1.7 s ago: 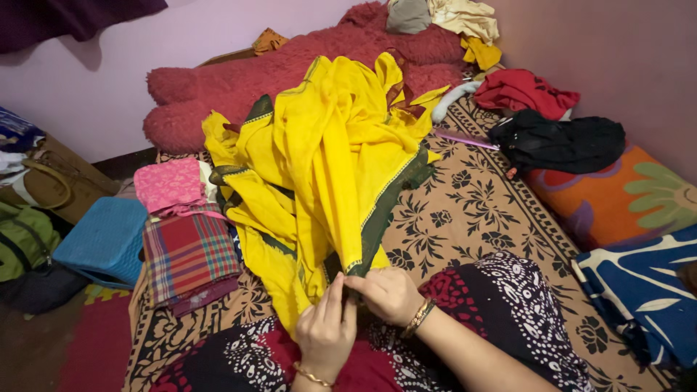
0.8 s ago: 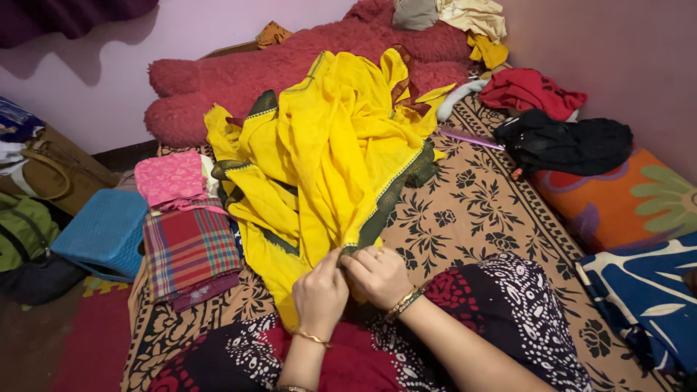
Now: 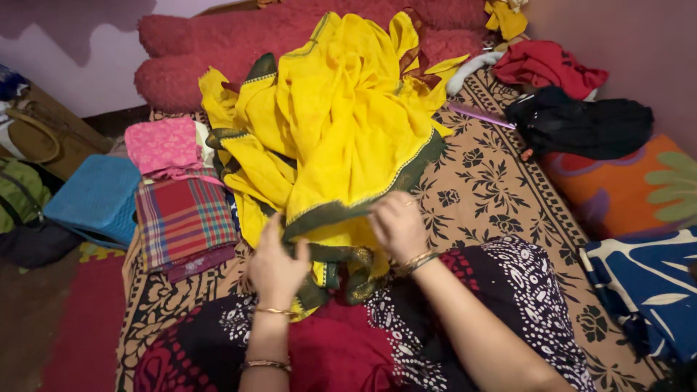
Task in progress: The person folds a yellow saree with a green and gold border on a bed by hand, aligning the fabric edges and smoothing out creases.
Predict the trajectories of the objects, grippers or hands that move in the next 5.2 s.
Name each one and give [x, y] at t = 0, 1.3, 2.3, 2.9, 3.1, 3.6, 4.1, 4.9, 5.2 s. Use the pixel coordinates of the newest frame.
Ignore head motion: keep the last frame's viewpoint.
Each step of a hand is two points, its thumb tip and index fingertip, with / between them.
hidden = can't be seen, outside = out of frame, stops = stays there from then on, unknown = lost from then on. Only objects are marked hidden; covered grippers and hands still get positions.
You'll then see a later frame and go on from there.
yellow saree with green and gold border: [327, 147] [332, 151] [338, 151] [335, 139] [335, 139] [332, 147] [322, 152] [322, 174] [319, 176]
left hand: [300, 240]/[276, 215] [241, 240]/[240, 232] [232, 263]/[230, 243] [324, 251]/[303, 223] [313, 261]/[322, 237] [264, 250]/[264, 232] [224, 268]/[228, 242] [295, 356]/[258, 346] [281, 344]/[278, 345]
right hand: [372, 214]/[372, 209] [424, 194]/[422, 186] [440, 184]/[435, 178] [355, 249]/[346, 239] [340, 266]/[333, 257] [389, 221]/[392, 215] [530, 18]/[530, 19] [389, 322]/[398, 313] [375, 316]/[385, 315]

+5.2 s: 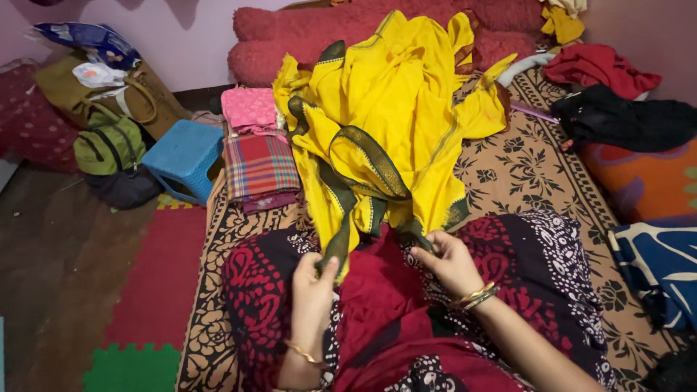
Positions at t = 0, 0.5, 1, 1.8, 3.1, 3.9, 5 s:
yellow saree with green and gold border: [381, 128] [383, 128] [385, 125] [391, 122] [423, 127] [423, 86] [408, 127]
left hand: [336, 259]/[333, 261] [395, 274]/[388, 281] [400, 269]/[387, 240] [407, 269]/[413, 256] [399, 175]/[398, 176] [221, 48]/[204, 45] [467, 231]/[464, 207]
right hand: [414, 252]/[422, 253] [398, 270]/[400, 261] [407, 263]/[408, 251] [429, 275]/[427, 268] outside outside [623, 177]/[616, 177]

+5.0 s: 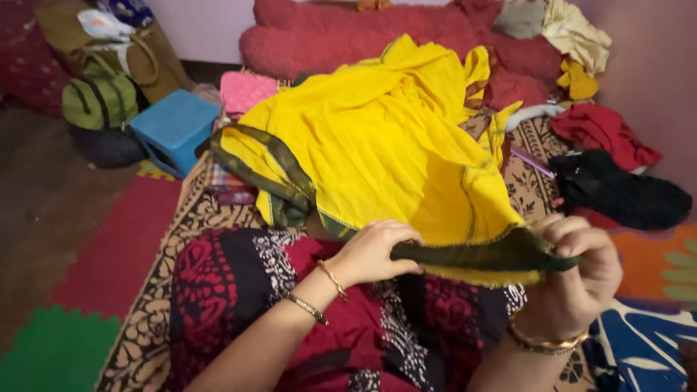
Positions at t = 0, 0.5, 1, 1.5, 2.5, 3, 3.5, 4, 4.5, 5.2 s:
yellow saree with green and gold border: [376, 152] [388, 151] [391, 151] [387, 152] [382, 148] stops
left hand: [415, 269]/[418, 244] [426, 256]/[428, 235] [463, 281]/[456, 252] [436, 237]/[439, 233] [411, 261]/[402, 252] [418, 243]/[415, 242] [428, 279]/[406, 271] [418, 260]/[412, 257] [407, 236]/[411, 235] [387, 232]/[380, 229]
right hand: [566, 258]/[562, 255] [619, 288]/[617, 284] [605, 294]/[602, 285] [599, 293]/[593, 286] [625, 305]/[622, 306] [626, 313]/[622, 312] [616, 316]/[614, 313] [624, 322]/[625, 314] [640, 322]/[637, 321] [668, 298]/[658, 299]

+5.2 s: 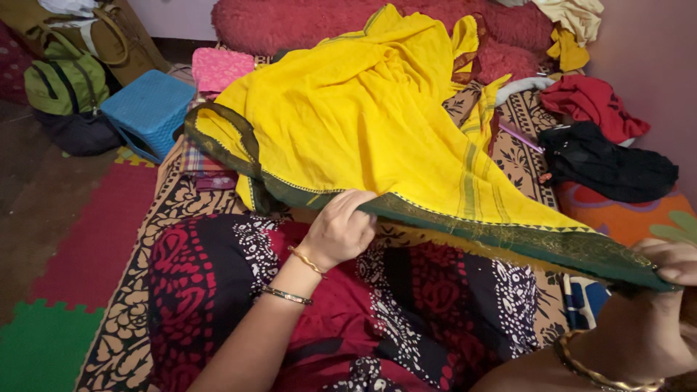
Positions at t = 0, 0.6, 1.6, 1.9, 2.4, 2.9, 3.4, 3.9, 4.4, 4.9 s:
yellow saree with green and gold border: [362, 133] [366, 135] [357, 130] [362, 127] [369, 119] [364, 121] [353, 132] [346, 127] [337, 118] [334, 115]
left hand: [372, 217]/[365, 215] [388, 240]/[353, 239] [342, 217]/[335, 214] [336, 212]/[340, 210] [354, 167]/[340, 166] [301, 163]/[318, 164] [288, 179]/[297, 182] [295, 172]/[306, 171] [338, 206]/[350, 205] [325, 195]/[324, 184]
right hand: [660, 278]/[650, 280] [677, 269]/[665, 259] [662, 264]/[657, 257] [668, 252]/[665, 246] [661, 281]/[656, 272] [673, 254]/[670, 245] [543, 209]/[544, 205] [526, 199]/[524, 193] [355, 211]/[355, 180] [374, 203]/[377, 205]

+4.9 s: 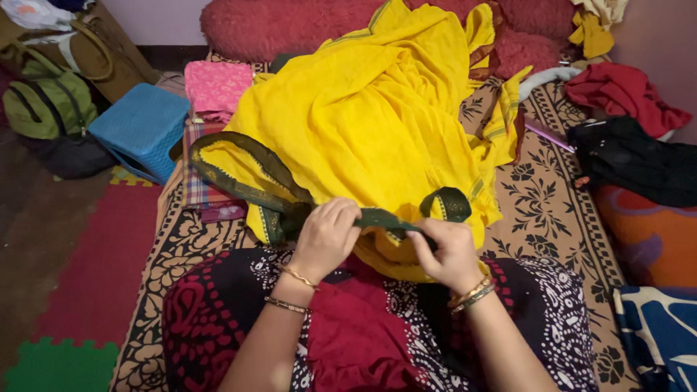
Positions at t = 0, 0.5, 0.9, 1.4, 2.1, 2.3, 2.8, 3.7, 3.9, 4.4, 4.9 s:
yellow saree with green and gold border: [362, 136] [367, 140] [369, 139] [375, 142] [381, 141] [380, 144] [397, 135] [386, 157] [378, 150] [385, 149] [378, 138]
left hand: [357, 225]/[355, 215] [339, 212]/[342, 195] [291, 184]/[295, 173] [338, 180]/[345, 169] [341, 173]/[346, 167] [321, 171]/[329, 163] [285, 196]/[282, 185] [313, 214]/[309, 213] [306, 215]/[307, 220] [318, 214]/[318, 220] [351, 223]/[344, 238]
right hand: [412, 232]/[416, 233] [459, 222]/[461, 224] [479, 215]/[478, 214] [497, 207]/[498, 208] [536, 208]/[538, 207] [560, 206]/[563, 200] outside/[695, 129] [529, 212]/[540, 212] [529, 217]/[539, 222] [502, 207]/[523, 198] [388, 215]/[392, 189]

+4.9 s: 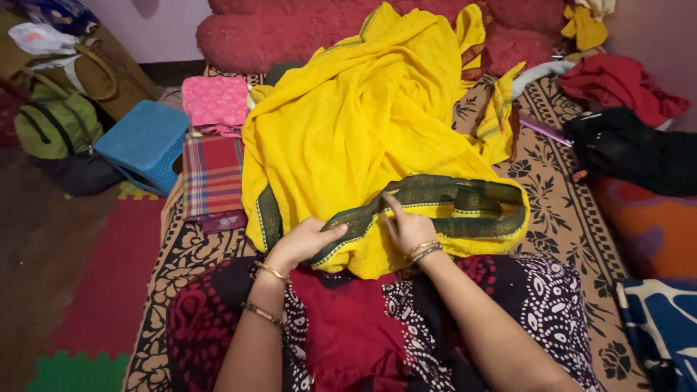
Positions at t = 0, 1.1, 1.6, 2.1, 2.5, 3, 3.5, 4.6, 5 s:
yellow saree with green and gold border: [368, 144] [368, 143] [365, 141] [365, 134] [383, 135] [391, 136] [385, 141] [406, 145] [409, 142]
left hand: [344, 229]/[339, 244] [357, 218]/[353, 213] [356, 224]/[350, 215] [353, 219]/[344, 211] [256, 192]/[248, 174] [272, 155]/[268, 151] [394, 212]/[375, 193] [363, 247]/[353, 236] [345, 232]/[333, 227]
right hand: [382, 219]/[385, 193] [377, 200]/[382, 191] [371, 212]/[371, 208] [455, 168]/[450, 162] [582, 163]/[578, 159] [610, 174]/[613, 172] [605, 170]/[606, 166] [629, 180]/[632, 176] [626, 179]/[629, 175]

